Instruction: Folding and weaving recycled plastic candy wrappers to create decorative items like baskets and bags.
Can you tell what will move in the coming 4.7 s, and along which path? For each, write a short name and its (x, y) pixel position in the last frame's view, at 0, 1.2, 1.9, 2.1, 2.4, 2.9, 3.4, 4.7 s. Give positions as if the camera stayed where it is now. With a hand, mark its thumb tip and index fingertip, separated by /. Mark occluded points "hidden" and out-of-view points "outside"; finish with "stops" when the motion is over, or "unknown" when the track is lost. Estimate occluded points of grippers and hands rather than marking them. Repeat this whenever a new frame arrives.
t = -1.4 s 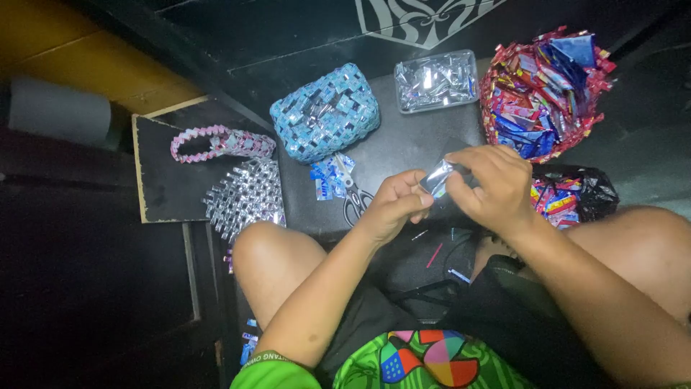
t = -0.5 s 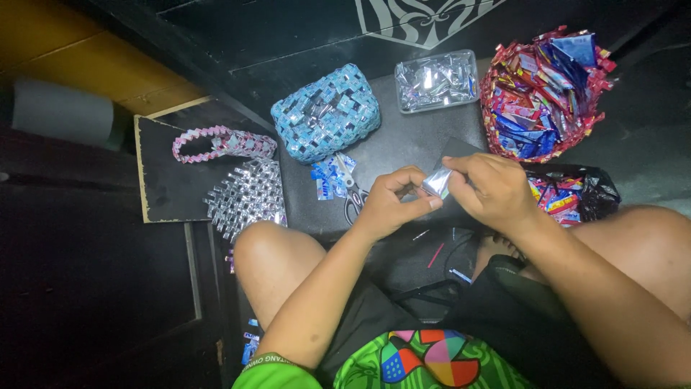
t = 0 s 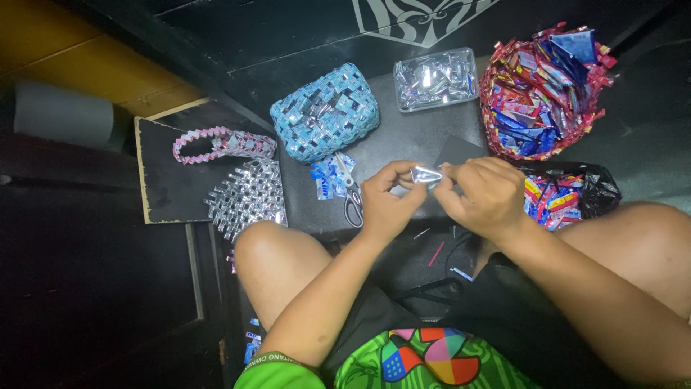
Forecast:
small silver and blue candy wrapper: (426, 176) (426, 166) (418, 164) (415, 165) (423, 164) (428, 173) (425, 178) (433, 195)
left hand: (422, 184)/(422, 169) (411, 177)/(410, 171) (406, 169)/(402, 165) (405, 170)/(402, 166) (409, 168)/(407, 162) (419, 177)/(417, 169) (418, 178)/(417, 170) (419, 196)/(421, 186)
right hand: (448, 166)/(448, 172) (441, 160)/(442, 163) (432, 167)/(433, 164) (425, 172)/(425, 162) (436, 167)/(435, 167) (439, 167)/(441, 173) (438, 185)/(442, 182) (450, 190)/(444, 187)

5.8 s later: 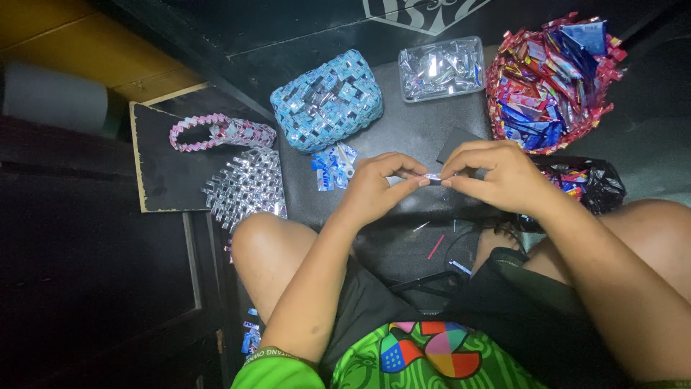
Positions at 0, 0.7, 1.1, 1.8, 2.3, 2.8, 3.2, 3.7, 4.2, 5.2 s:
small silver and blue candy wrapper: (433, 178) (429, 171) (429, 170) (434, 172) (432, 174) (426, 163) (424, 162) (421, 163) (416, 173) (412, 167)
left hand: (422, 180)/(424, 171) (414, 176)/(420, 165) (416, 172)/(421, 161) (420, 175)/(425, 167) (419, 178)/(425, 171) (427, 162)/(423, 148) (427, 159)/(422, 148) (424, 160)/(421, 146) (418, 156)/(413, 140) (411, 150)/(401, 141)
right hand: (451, 177)/(445, 180) (449, 173)/(445, 157) (446, 171)/(441, 164) (451, 176)/(446, 166) (450, 178)/(445, 171) (445, 173)/(440, 163) (438, 171)/(439, 163) (434, 178)/(432, 170) (428, 193)/(423, 182) (422, 184)/(421, 177)

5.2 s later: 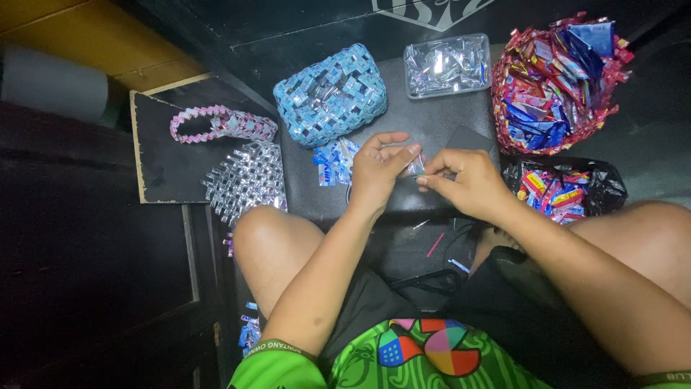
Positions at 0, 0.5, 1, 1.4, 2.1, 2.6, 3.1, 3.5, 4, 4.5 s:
dark gray rectangular card: (468, 143) (468, 143) (468, 143) (468, 143) (468, 143) (468, 143) (445, 155) (436, 155) stops
left hand: (416, 148)/(405, 140) (413, 144)/(401, 139) (406, 143)/(394, 138) (410, 143)/(400, 140) (418, 154)/(414, 150) (419, 174)/(420, 168) (419, 174)/(417, 167) (422, 176)/(417, 165) stops
right hand: (426, 182)/(424, 176) (429, 173)/(427, 165) (436, 165)/(432, 155) (429, 165)/(426, 161) (427, 171)/(426, 177) (431, 175)/(427, 187) (449, 164)/(458, 132) (442, 171)/(440, 141) (440, 178)/(433, 151) (439, 179)/(434, 153)

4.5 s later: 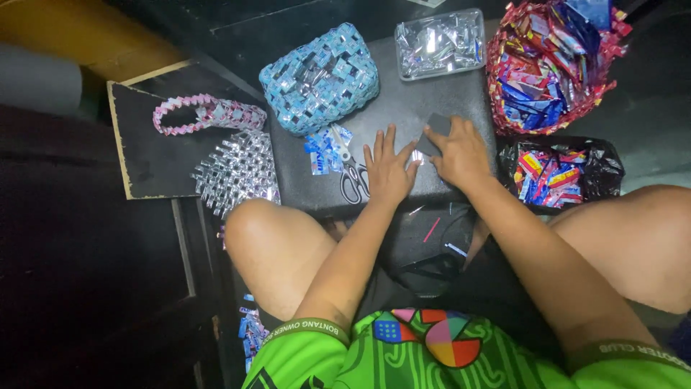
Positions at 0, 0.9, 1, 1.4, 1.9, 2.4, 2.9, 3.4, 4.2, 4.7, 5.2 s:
small silver and blue candy wrapper: (417, 157) (416, 151) (416, 152) (413, 153) (414, 151) (415, 155) (419, 133) (429, 134) (429, 142) (441, 158) (453, 168)
dark gray rectangular card: (435, 134) (437, 148) (437, 152) (434, 155) (430, 153) (448, 144) (459, 140) stops
left hand: (418, 161)/(415, 144) (413, 161)/(414, 139) (413, 160)/(413, 138) (411, 163)/(412, 139) (411, 161)/(413, 137) (414, 161)/(412, 147) (414, 146)/(411, 120) (417, 143)/(421, 117) (416, 132)/(424, 116) (424, 145)/(430, 128) (430, 182)/(426, 162)
right hand: (434, 160)/(429, 133) (438, 170)/(428, 146) (438, 171)/(428, 149) (442, 172)/(426, 151) (441, 172)/(428, 151) (456, 156)/(447, 126) (450, 139)/(440, 121) (441, 135)/(446, 110) (441, 145)/(441, 107) (459, 147)/(440, 119) (472, 168)/(462, 133)

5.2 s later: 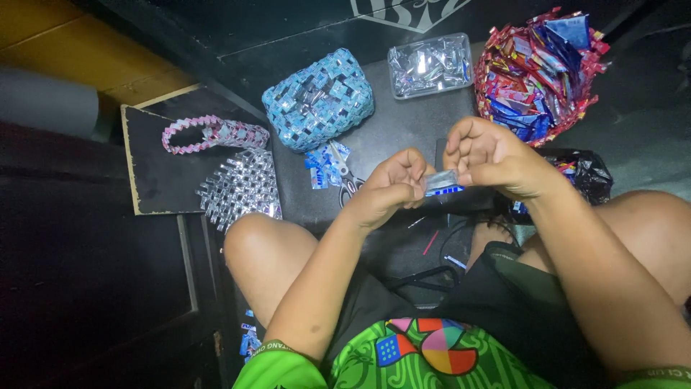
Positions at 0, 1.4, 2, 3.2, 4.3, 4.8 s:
small silver and blue candy wrapper: (442, 183) (443, 166) (433, 180) (440, 170) (432, 162) (442, 158)
left hand: (420, 196)/(415, 177) (426, 184)/(412, 173) (417, 176)/(412, 163) (423, 193)/(407, 184) (421, 169)/(412, 164) (430, 176)/(421, 167)
right hand: (460, 182)/(450, 150) (453, 160)/(466, 129) (444, 180)/(435, 149) (452, 157)/(468, 136) (453, 145)/(442, 147) (455, 148)/(452, 143)

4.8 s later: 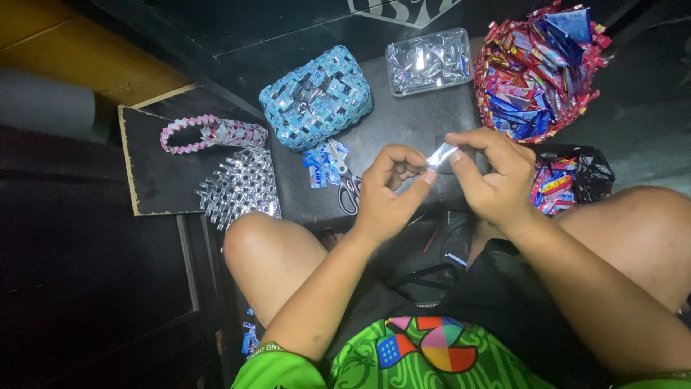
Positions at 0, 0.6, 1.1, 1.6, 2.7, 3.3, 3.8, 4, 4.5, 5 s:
small silver and blue candy wrapper: (441, 157) (441, 156) (442, 159) (442, 160) (420, 159) (410, 157) (412, 155) (416, 156) (420, 153) (422, 154)
left hand: (429, 174)/(420, 166) (436, 177)/(424, 167) (441, 178)/(427, 166) (445, 182)/(433, 168) (404, 156)/(408, 142) (399, 156)/(402, 141) (407, 156)/(401, 136) (403, 152)/(407, 139) (412, 160)/(407, 138) (417, 157)/(417, 146)
right hand: (454, 146)/(450, 141) (450, 146)/(449, 141) (450, 144)/(445, 143) (446, 146)/(448, 150) (424, 174)/(431, 153) (422, 174)/(420, 175) (424, 171)/(426, 169) (428, 171)/(430, 157) (428, 168)/(428, 157) (429, 169)/(430, 147)

